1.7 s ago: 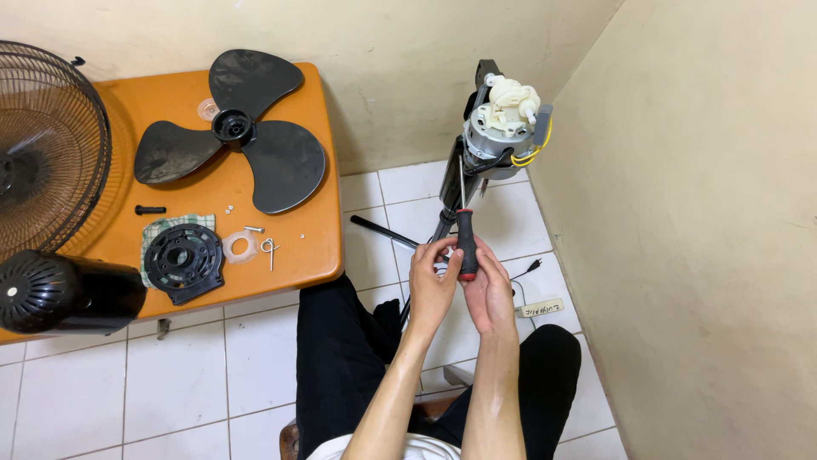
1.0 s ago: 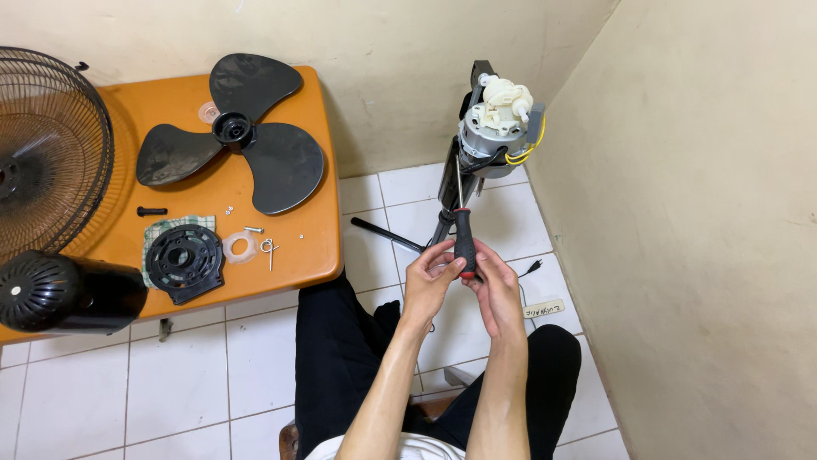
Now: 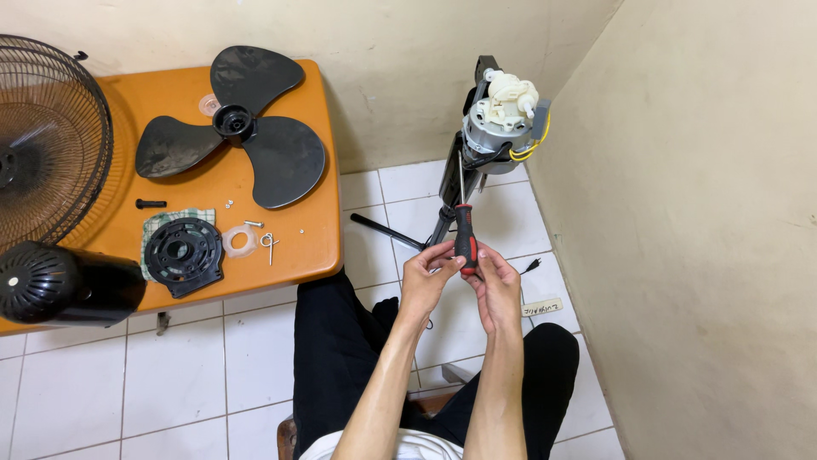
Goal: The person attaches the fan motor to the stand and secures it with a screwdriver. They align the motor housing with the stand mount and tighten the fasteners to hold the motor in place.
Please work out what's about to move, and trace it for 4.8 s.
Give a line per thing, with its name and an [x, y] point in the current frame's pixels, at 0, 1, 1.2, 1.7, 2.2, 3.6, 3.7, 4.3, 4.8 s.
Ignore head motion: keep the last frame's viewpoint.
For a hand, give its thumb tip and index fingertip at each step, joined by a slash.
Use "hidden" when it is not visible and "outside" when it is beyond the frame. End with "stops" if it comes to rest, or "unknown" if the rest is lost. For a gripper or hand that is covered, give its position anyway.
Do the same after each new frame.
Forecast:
right hand: [482, 252]/[471, 243] [482, 253]/[470, 246] [482, 252]/[473, 244] [482, 255]/[469, 249] [487, 259]/[477, 248] [484, 262]/[474, 253] [486, 264]/[474, 253] [486, 263]/[485, 252] [484, 265]/[474, 254]

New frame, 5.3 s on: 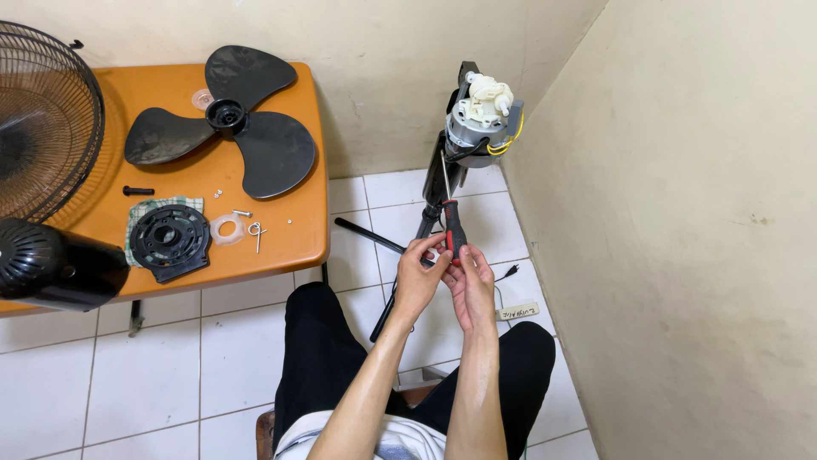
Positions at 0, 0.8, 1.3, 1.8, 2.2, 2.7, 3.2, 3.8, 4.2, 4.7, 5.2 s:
left hand: [450, 255]/[445, 234] [473, 145]/[467, 100] [480, 149]/[469, 102] [506, 123]/[490, 77] [518, 113]/[498, 73] [508, 105]/[488, 63] [516, 113]/[493, 66] [517, 117]/[494, 68] [516, 117]/[493, 68] [517, 122]/[490, 71] [517, 128]/[486, 80]
right hand: [467, 251]/[457, 244] [455, 245]/[436, 237] [453, 247]/[444, 235] [458, 233]/[441, 231] [459, 226]/[446, 228] [461, 220]/[449, 225] [458, 224]/[446, 227] [467, 225]/[443, 215] [467, 215]/[450, 219] [445, 222]/[454, 219] [460, 230]/[450, 220]

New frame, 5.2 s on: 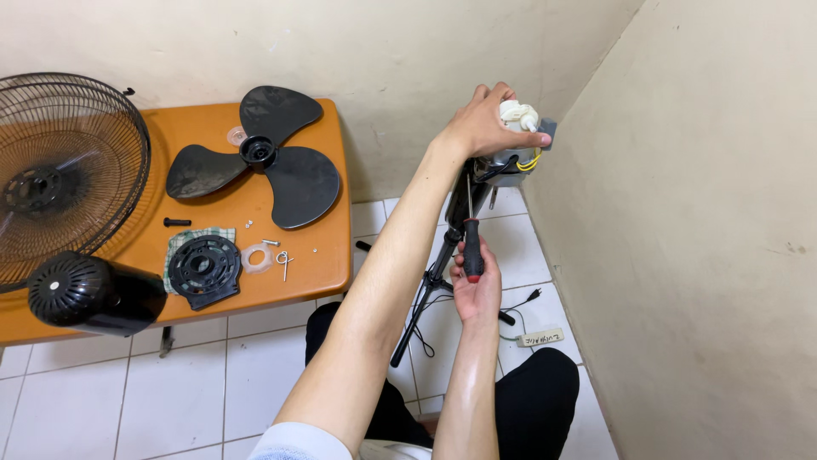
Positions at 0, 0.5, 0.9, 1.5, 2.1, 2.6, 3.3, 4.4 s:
right hand: [484, 247]/[474, 237] [494, 240]/[474, 227] [460, 246]/[476, 239] [473, 254]/[475, 245] [488, 254]/[475, 250] [481, 255]/[471, 251] [480, 258]/[469, 257] [489, 261]/[474, 257]

